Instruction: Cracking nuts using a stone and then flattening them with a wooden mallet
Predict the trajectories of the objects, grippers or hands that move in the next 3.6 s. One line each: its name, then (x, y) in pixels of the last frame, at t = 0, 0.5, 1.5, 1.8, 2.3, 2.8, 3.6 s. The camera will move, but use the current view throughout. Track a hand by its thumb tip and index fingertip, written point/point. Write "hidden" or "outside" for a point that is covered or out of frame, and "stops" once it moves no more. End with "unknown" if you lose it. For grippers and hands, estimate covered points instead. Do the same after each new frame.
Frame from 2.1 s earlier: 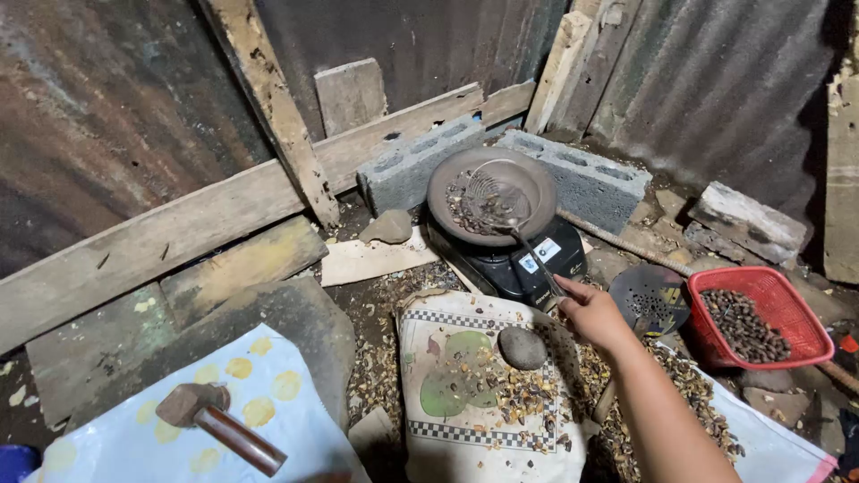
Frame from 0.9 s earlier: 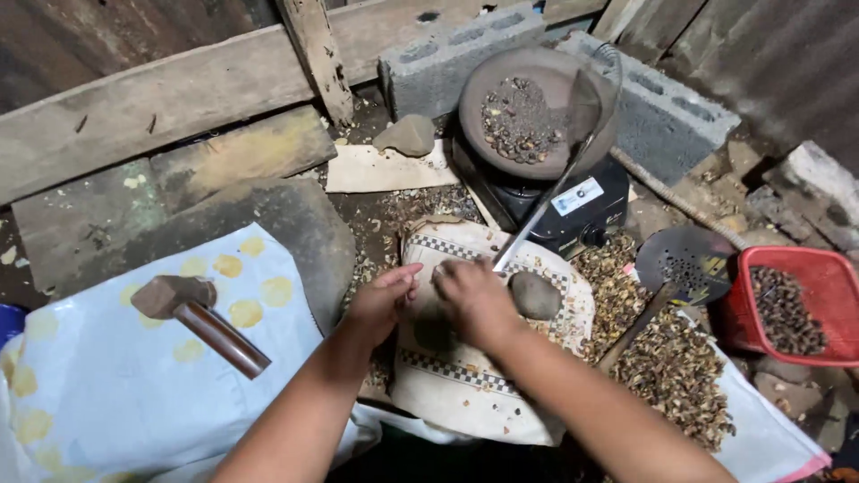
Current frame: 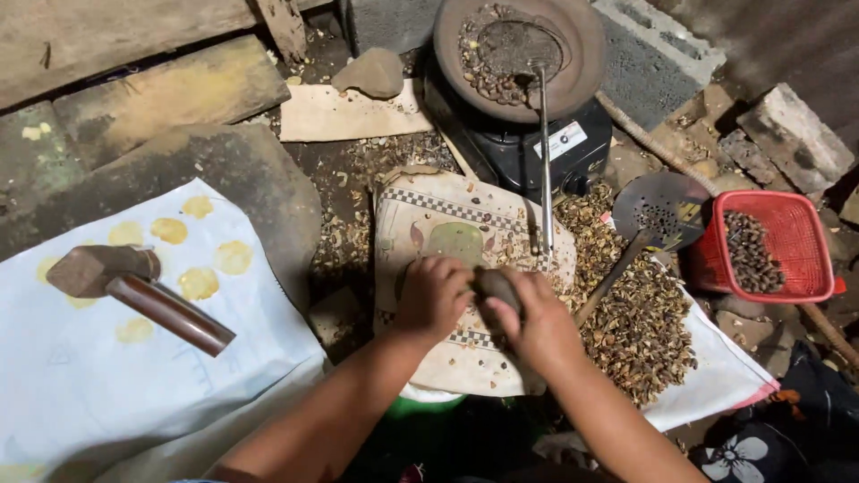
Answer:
round grey stone: (497, 290) (495, 284) (462, 281) (474, 267) (464, 261) (439, 261) (482, 226)
left hand: (469, 292)/(470, 278) (461, 287)/(459, 280) (441, 284)/(447, 264) (438, 276)/(440, 262) (429, 280)/(432, 272) (421, 271)/(418, 245) (438, 284)/(435, 262)
right hand: (489, 304)/(500, 270) (493, 298)/(505, 274) (463, 295)/(469, 262) (470, 276)/(481, 248) (456, 275)/(466, 243) (438, 278)/(442, 245) (480, 261)/(474, 226)

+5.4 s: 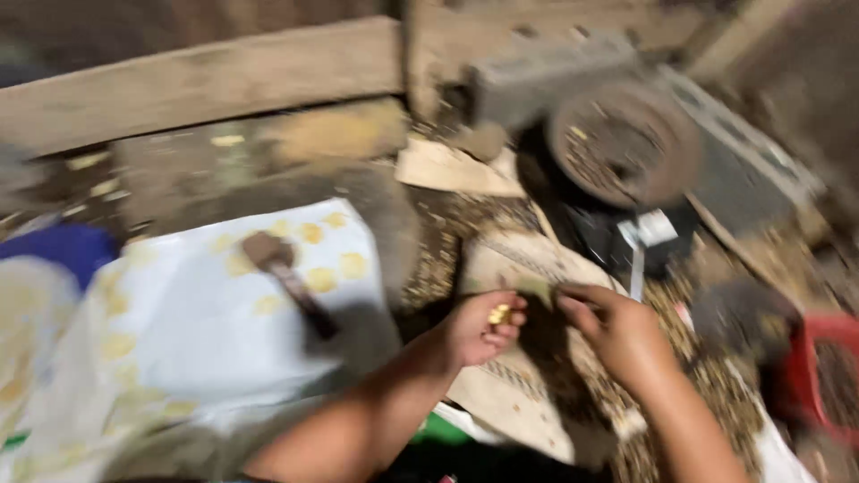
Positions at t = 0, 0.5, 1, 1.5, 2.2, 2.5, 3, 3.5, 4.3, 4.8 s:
brown mallet: (286, 276) (260, 297) (227, 276) (156, 277) (130, 238) (172, 280) (180, 274) (120, 226) (144, 267) (125, 291)
left hand: (506, 295)/(516, 300) (160, 252)/(166, 246) (180, 285)/(177, 280) (152, 295)/(146, 294) (173, 285)/(167, 284) (150, 301)/(139, 301) (117, 318)/(115, 307) (144, 274)/(132, 261) (114, 328)/(110, 310) (98, 339)/(89, 316)
right hand: (565, 310)/(563, 299) (281, 303)/(302, 280) (222, 284)/(253, 277) (151, 272)/(186, 266) (119, 250)/(158, 249) (172, 296)/(199, 283) (174, 283)/(206, 273) (104, 237)/(150, 229) (138, 277)/(172, 267) (126, 305)/(157, 288)

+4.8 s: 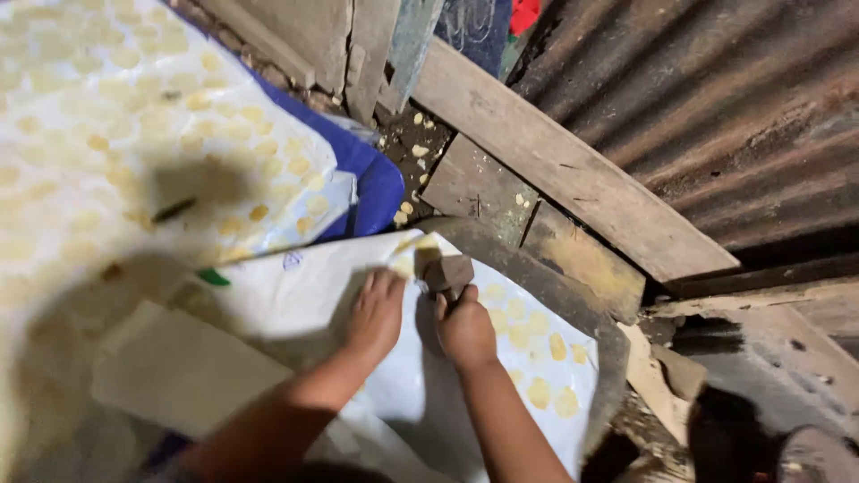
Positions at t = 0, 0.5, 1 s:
brown mallet: (451, 290) (531, 267) (460, 280)
left hand: (397, 302)/(408, 280) (431, 290)/(422, 284) (345, 271)/(346, 251)
right hand: (442, 299)/(462, 303) (507, 272)/(512, 284) (445, 287)/(466, 291)

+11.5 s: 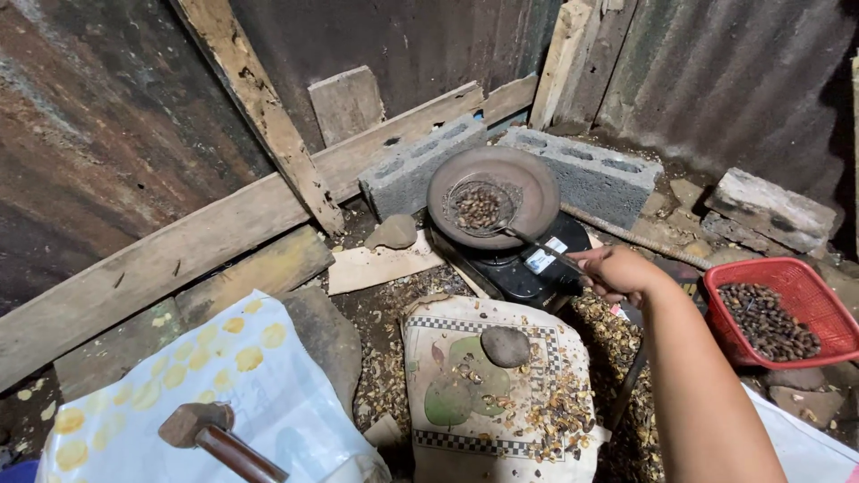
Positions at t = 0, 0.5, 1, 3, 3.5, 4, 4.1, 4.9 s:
round grey stone: (505, 346) (505, 346) (505, 346) (505, 346) (505, 346) (496, 344) (510, 346) (508, 369)
long-handled wire skimmer: (521, 237) (524, 236) (528, 220) (548, 242) stops
right hand: (584, 264)/(571, 256) (577, 265)/(564, 254) (578, 255)/(567, 244) (474, 206)/(499, 198) (490, 206)/(491, 210) (494, 369)/(481, 332) (502, 361)/(497, 329) (506, 382)/(505, 353)

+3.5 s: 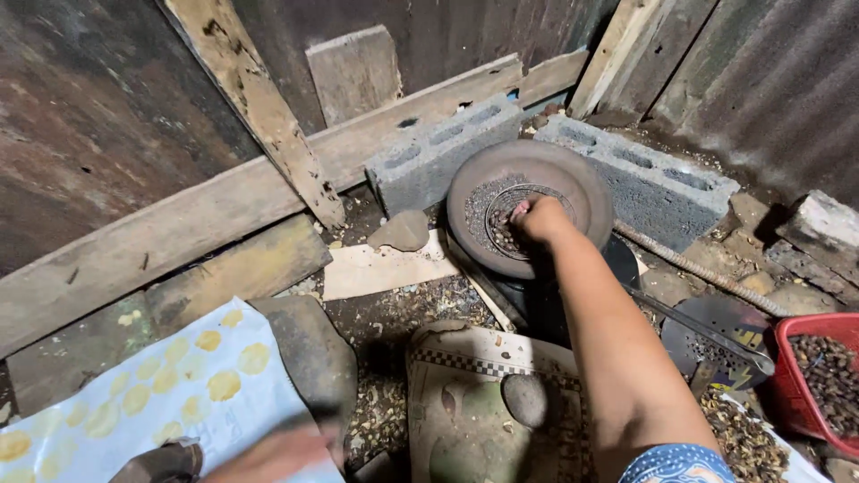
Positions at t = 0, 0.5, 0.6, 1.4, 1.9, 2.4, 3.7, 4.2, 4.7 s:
round grey stone: (526, 400) (517, 395) (534, 400) (531, 433) (518, 434) (512, 424) (513, 437) (497, 417) (473, 434)
right hand: (517, 211)/(517, 216) (513, 430)/(501, 381) (525, 422)/(521, 379) (529, 455)/(530, 414) (518, 454)/(515, 415) (510, 451)/(505, 409) (515, 460)/(508, 418) (498, 439)/(492, 399) (480, 459)/(472, 425)

